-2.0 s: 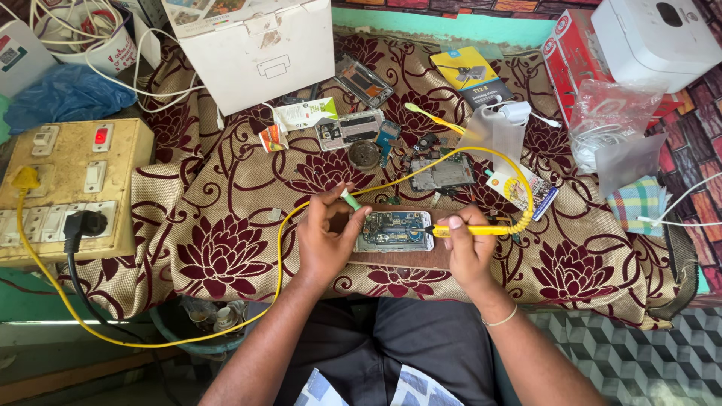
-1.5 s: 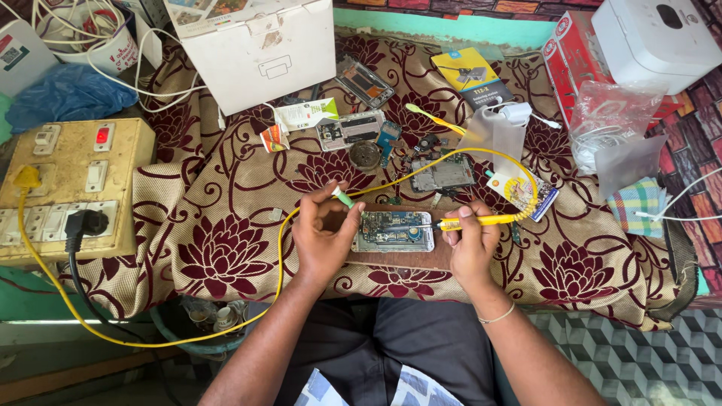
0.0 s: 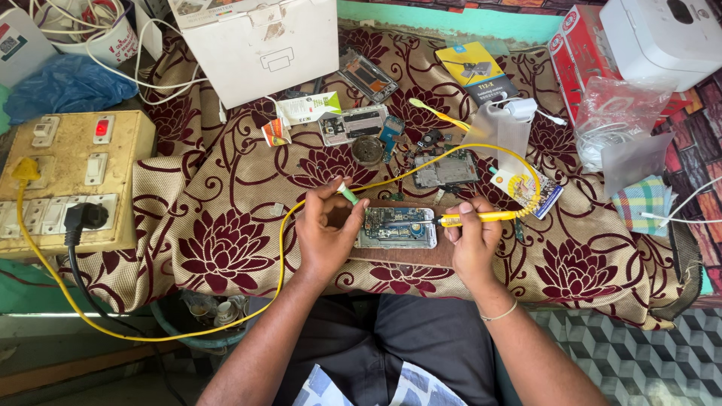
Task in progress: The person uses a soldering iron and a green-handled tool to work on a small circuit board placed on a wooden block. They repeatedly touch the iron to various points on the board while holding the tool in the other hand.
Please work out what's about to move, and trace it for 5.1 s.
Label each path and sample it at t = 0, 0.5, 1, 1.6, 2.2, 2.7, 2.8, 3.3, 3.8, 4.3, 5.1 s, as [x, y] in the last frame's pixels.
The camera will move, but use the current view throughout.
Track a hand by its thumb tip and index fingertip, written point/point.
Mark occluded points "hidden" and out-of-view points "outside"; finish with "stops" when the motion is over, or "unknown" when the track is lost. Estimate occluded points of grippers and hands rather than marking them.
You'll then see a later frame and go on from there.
yellow soldering iron: [463, 219] [462, 218] [463, 218] [461, 223] [452, 246] [453, 241] [450, 245] [453, 240] [458, 232] [459, 225] [457, 222]
right hand: [465, 206]/[457, 217] [465, 205]/[458, 215] [464, 204]/[458, 216] [460, 210]/[453, 222] [441, 237]/[436, 241] [445, 231]/[439, 237] [442, 233]/[436, 241] [447, 229]/[440, 237] [456, 219]/[448, 228] [462, 211]/[455, 220] [464, 209]/[460, 216]

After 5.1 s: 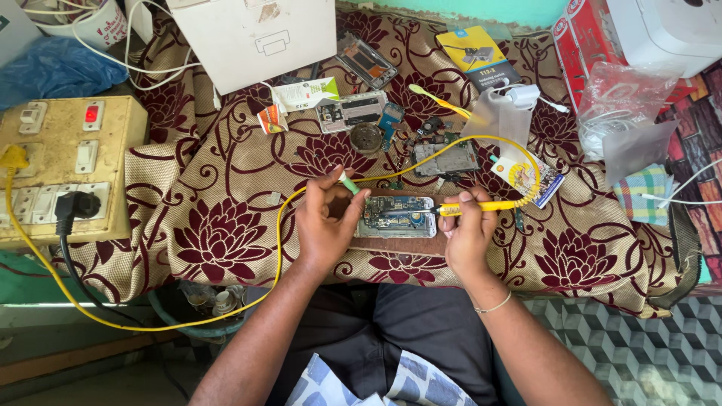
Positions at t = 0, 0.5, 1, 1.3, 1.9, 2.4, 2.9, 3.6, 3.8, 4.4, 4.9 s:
yellow soldering iron: [459, 209] [464, 205] [471, 199] stops
green-handled screwdriver: [353, 188] [348, 187] [342, 180] [335, 175] [333, 175] [360, 199] [353, 201] [351, 199] [348, 197] [355, 205] [352, 205]
left hand: [365, 194]/[338, 173] [360, 192]/[333, 170] [350, 183]/[320, 163] [339, 177]/[302, 151] [332, 182]/[296, 150] [360, 207]/[337, 182] [352, 207]/[333, 180] [350, 205]/[329, 182] [349, 203]/[326, 187] [354, 211]/[334, 191] [349, 209]/[332, 191]
right hand: [466, 195]/[462, 202] [472, 192]/[472, 193] [483, 186]/[471, 194] stops

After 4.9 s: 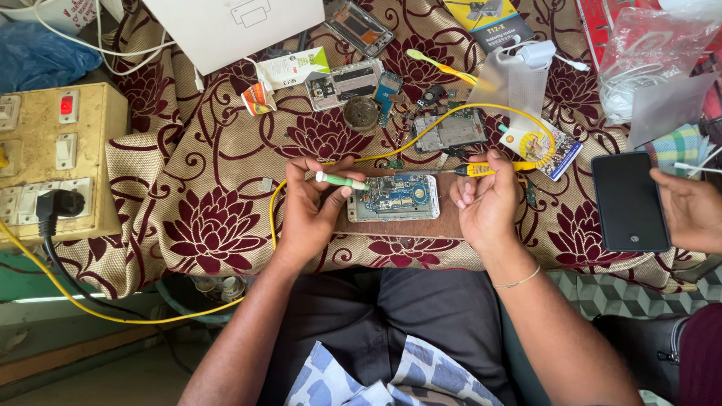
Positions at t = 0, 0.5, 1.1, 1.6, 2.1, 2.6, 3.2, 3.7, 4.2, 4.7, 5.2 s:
yellow soldering iron: [481, 168] [480, 170] [482, 173] [471, 178] [469, 179] [469, 178] [469, 179] [469, 178] [472, 175] [486, 166] [476, 165]
left hand: [346, 188]/[326, 169] [345, 188]/[323, 170] [344, 188]/[322, 171] [344, 187]/[322, 170] [345, 188]/[323, 171] [344, 188]/[322, 171] [345, 189]/[322, 172] [345, 188]/[323, 171] [344, 187]/[321, 170] [338, 184]/[309, 159] [327, 188]/[310, 163]
right hand: [498, 155]/[478, 161] [497, 156]/[478, 163] [500, 158]/[488, 166] [486, 160]/[482, 167] [482, 160]/[478, 168] [482, 162]/[478, 168] [481, 161]/[480, 168] [480, 161]/[480, 166] [487, 158]/[484, 164] [504, 152]/[488, 160] [496, 151]/[477, 158]

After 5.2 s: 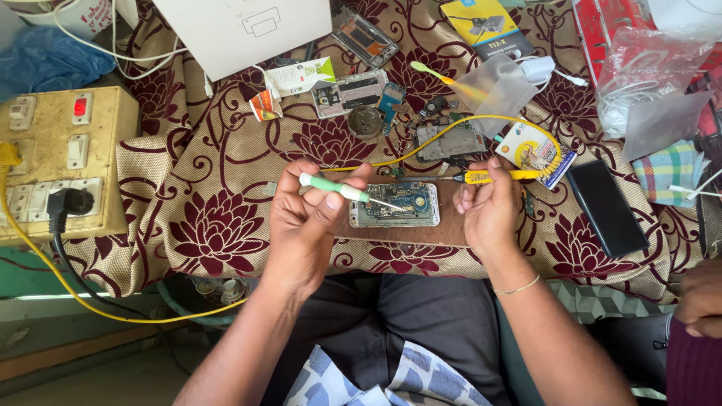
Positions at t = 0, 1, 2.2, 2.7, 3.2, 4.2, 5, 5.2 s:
yellow soldering iron: [478, 177] [492, 169] [495, 183] [504, 167] [494, 169] [496, 168] [493, 177] [492, 178]
green-handled screwdriver: [347, 192] [362, 196] [350, 186] [349, 183] [360, 189] [372, 187] stops
left hand: [336, 196]/[320, 171] [363, 198]/[339, 181] [350, 187]/[327, 174] [350, 185]/[327, 173] [365, 193]/[338, 172] [382, 192]/[358, 172] stops
right hand: [498, 163]/[479, 170] [516, 161]/[496, 160] [510, 161]/[498, 174] [524, 155]/[501, 163] [514, 155]/[493, 165] [516, 151]/[496, 165] [511, 156]/[499, 170] [509, 157]/[499, 172]

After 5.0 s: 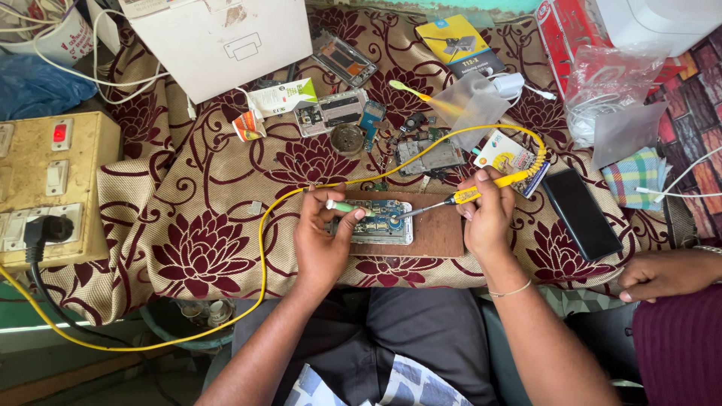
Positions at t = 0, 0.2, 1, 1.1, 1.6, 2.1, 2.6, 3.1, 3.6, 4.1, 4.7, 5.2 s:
yellow soldering iron: [469, 194] [468, 195] [470, 195] [469, 195] [464, 198] [458, 204] [459, 204] [459, 203] [458, 204] [486, 188] [470, 195] [467, 196]
green-handled screwdriver: [353, 210] [352, 210] [345, 206] [344, 207] [343, 205] [347, 209] [347, 210] [348, 209] [347, 210] [346, 208] [339, 203] [342, 204]
left hand: [359, 213]/[340, 199] [359, 213]/[340, 198] [351, 208]/[331, 192] [349, 209]/[329, 194] [348, 206]/[328, 193] [353, 211]/[333, 194] [354, 210]/[333, 196] [354, 211]/[333, 196] [353, 209]/[332, 196] [352, 210]/[331, 195] stops
right hand: [484, 173]/[474, 187] [483, 175]/[475, 189] [487, 174]/[479, 186] [485, 175]/[476, 188] [477, 177]/[470, 190] [466, 185]/[459, 202] [470, 184]/[462, 202] [469, 184]/[464, 200] [469, 184]/[463, 201] [501, 168]/[486, 183] [485, 175]/[478, 179] [480, 174]/[475, 185]

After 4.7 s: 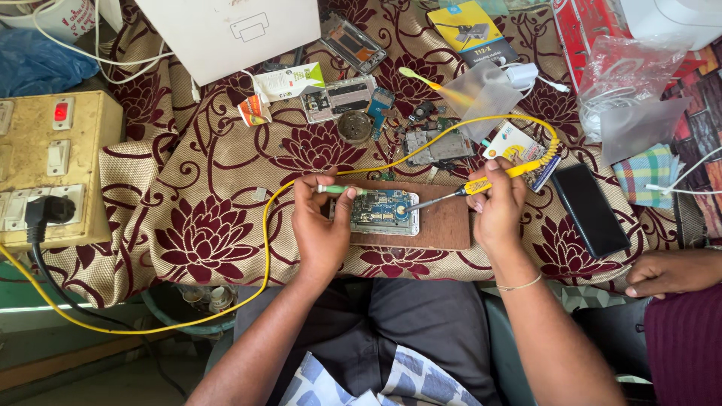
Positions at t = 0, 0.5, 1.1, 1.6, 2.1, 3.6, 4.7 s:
yellow soldering iron: [478, 185] [475, 185] [474, 184] [475, 186] [476, 185] [377, 91] [411, 86]
right hand: [495, 164]/[487, 168] [490, 163]/[484, 175] [491, 164]/[485, 172] [492, 165]/[486, 171] [492, 165]/[485, 171] [358, 94]/[370, 94] [402, 73]/[399, 80]

